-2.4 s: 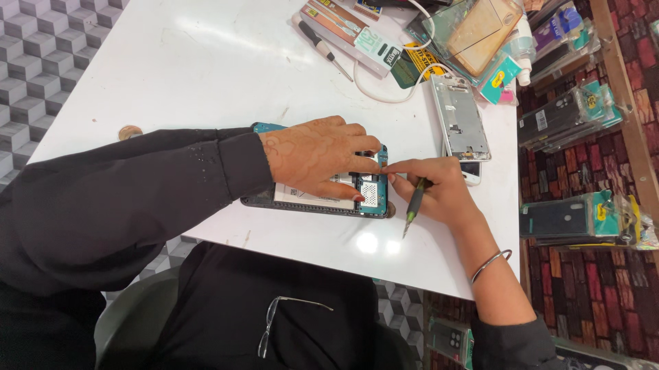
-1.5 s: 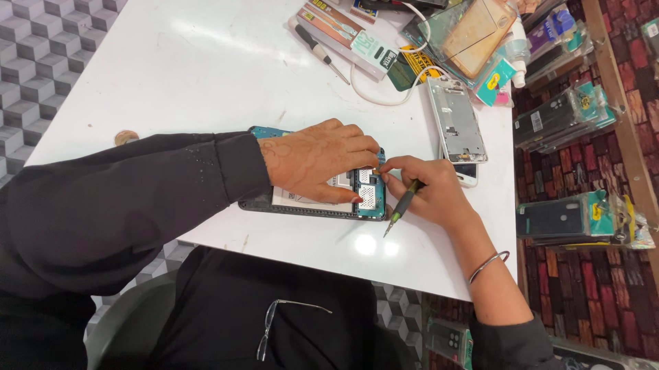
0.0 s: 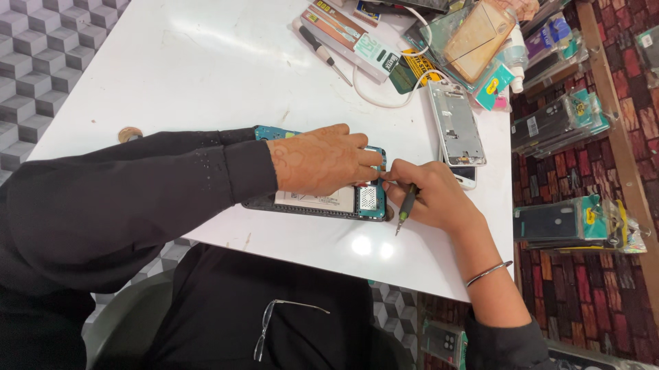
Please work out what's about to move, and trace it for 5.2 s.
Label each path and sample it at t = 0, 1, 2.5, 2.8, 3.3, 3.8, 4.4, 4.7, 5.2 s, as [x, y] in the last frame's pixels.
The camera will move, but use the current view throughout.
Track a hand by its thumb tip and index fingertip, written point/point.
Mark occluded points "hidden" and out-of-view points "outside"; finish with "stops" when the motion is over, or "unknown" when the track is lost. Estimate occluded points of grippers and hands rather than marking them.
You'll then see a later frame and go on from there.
opened teal tablet with exposed battery: [317, 177] [317, 177] [317, 177] [317, 173] [277, 132] [222, 65] [228, 63] stops
silver phone frame: [456, 123] [456, 123] [456, 123] [456, 123] [456, 123] [456, 123] [423, 132] [368, 164] [363, 174]
green and black screwdriver: [408, 203] [420, 202] [410, 196] [419, 176] [422, 186] [516, 123] [453, 179] [430, 206] [447, 129]
black and white screwdriver: [322, 53] [322, 53] [322, 53] [322, 53] [322, 53] [322, 53] [310, 37] [300, 54] [300, 54]
left hand: [355, 187]/[369, 180] [357, 204]/[379, 178] [348, 226]/[376, 175] [348, 225]/[376, 176] [331, 140]/[316, 88] [282, 60]/[249, 12] [348, 131]/[360, 62] [337, 185]/[361, 133] [332, 201]/[358, 142]
right hand: [389, 189]/[392, 185] [410, 181]/[393, 169] [399, 177]/[392, 168] [398, 179]/[425, 154] [405, 167]/[429, 163] [498, 121]/[494, 142] [429, 164]/[468, 181] [390, 202]/[436, 201] [458, 140]/[463, 143]

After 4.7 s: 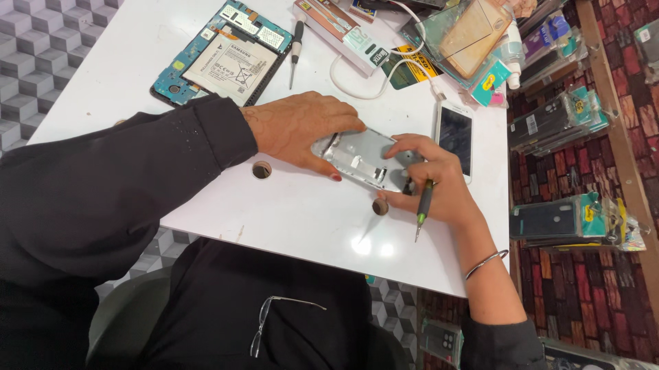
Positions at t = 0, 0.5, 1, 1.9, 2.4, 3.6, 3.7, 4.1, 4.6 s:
silver phone frame: [362, 158] [358, 169] [357, 173] stops
green and black screwdriver: [425, 200] [441, 125] [451, 145] [373, 146] [372, 150] [420, 141] stops
left hand: [334, 180]/[357, 130] [328, 196]/[354, 138] [330, 202]/[353, 145] [329, 201]/[352, 145] [343, 168]/[354, 152] [342, 204]/[358, 148] stops
right hand: [386, 196]/[431, 195] [452, 135]/[458, 139] [471, 130]/[458, 132] [398, 153]/[430, 130] [390, 152]/[393, 141] [434, 138]/[470, 135] [433, 138]/[469, 136] [434, 141]/[469, 137] [422, 142]/[453, 131]

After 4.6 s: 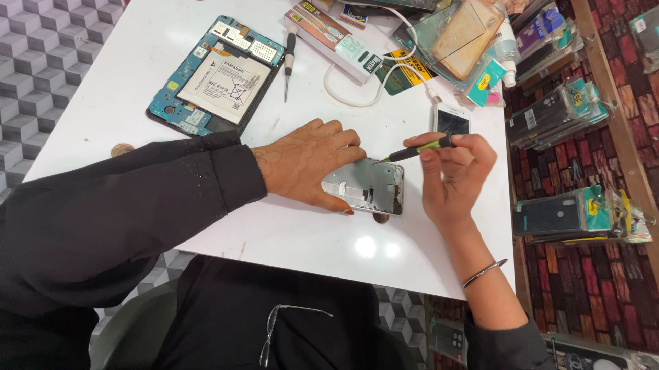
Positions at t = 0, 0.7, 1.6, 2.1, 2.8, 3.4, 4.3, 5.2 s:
green and black screwdriver: [416, 150] [397, 139] [408, 135] [405, 137] [408, 133] stops
left hand: [346, 215]/[358, 158] [344, 213]/[358, 166] [342, 216]/[357, 166] [339, 216]/[354, 166] [332, 198]/[345, 154] [332, 199]/[347, 156] [340, 197]/[356, 164] [353, 182]/[362, 167]
right hand: [423, 150]/[453, 139] [392, 152]/[418, 130] [398, 144]/[439, 114] [400, 146]/[437, 122] [405, 143]/[440, 114] [400, 142]/[439, 113] [399, 144]/[440, 99] [403, 140]/[437, 106]

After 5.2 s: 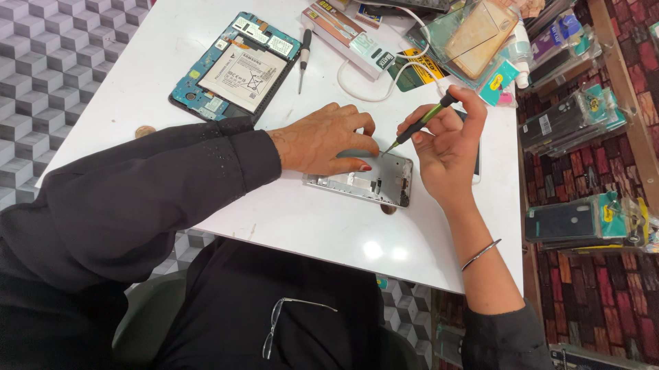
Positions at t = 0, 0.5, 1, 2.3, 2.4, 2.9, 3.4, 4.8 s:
green and black screwdriver: [421, 122] [420, 123] [421, 123] [424, 121] [425, 121] [431, 116] [422, 118] [419, 154]
left hand: [364, 173]/[373, 159] [364, 173]/[373, 160] [364, 173]/[373, 159] [372, 164]/[369, 160] [370, 163]/[367, 159] [347, 117]/[351, 116] [364, 154]/[362, 144] [357, 168]/[355, 154]
right hand: [415, 132]/[450, 97] [414, 132]/[449, 97] [414, 133]/[449, 98] [413, 133]/[460, 97] [415, 133]/[463, 97] [418, 126]/[476, 91] [413, 128]/[459, 97] [405, 155]/[411, 168]

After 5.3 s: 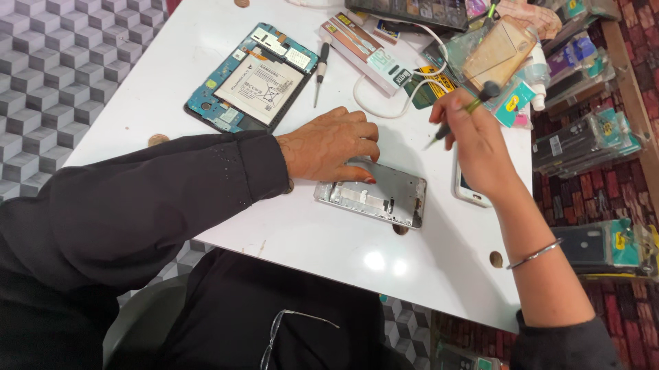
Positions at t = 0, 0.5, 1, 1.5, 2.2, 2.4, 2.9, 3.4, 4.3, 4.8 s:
green and black screwdriver: [463, 112] [473, 61] [480, 66] [488, 72] [430, 127] [421, 136] [440, 126] [423, 137] stops
left hand: [370, 185]/[368, 164] [370, 184]/[367, 161] [371, 185]/[368, 163] [370, 184]/[367, 163] [352, 215]/[366, 162] stops
right hand: [455, 98]/[437, 118] [472, 65]/[467, 55] [456, 49]/[460, 44] [489, 59]/[493, 61] [413, 140]/[474, 103] [404, 147]/[460, 114] [417, 137]/[485, 101] [404, 153]/[452, 122] [410, 145]/[452, 115] [412, 147]/[448, 115]

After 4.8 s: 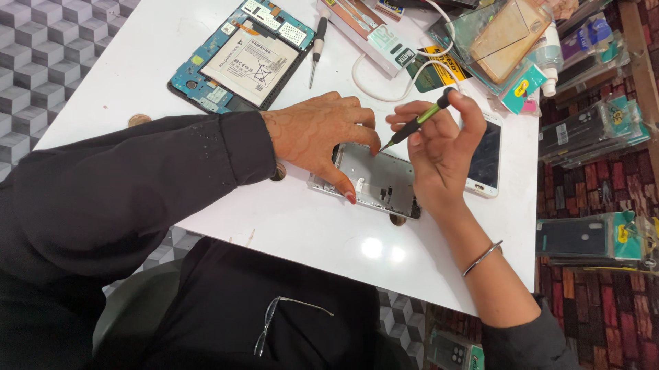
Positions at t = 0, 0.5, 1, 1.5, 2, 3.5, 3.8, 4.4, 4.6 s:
left hand: [349, 204]/[368, 158] [350, 205]/[367, 160] [348, 205]/[367, 159] [348, 203]/[366, 160] [369, 165]/[375, 154] [362, 149]/[369, 153] stops
right hand: [412, 135]/[451, 101] [413, 135]/[457, 100] [411, 136]/[462, 101] [405, 142]/[449, 103] [403, 141]/[446, 114] [402, 133]/[452, 100] [400, 138]/[445, 106] [401, 138]/[440, 105] [390, 145]/[440, 103]

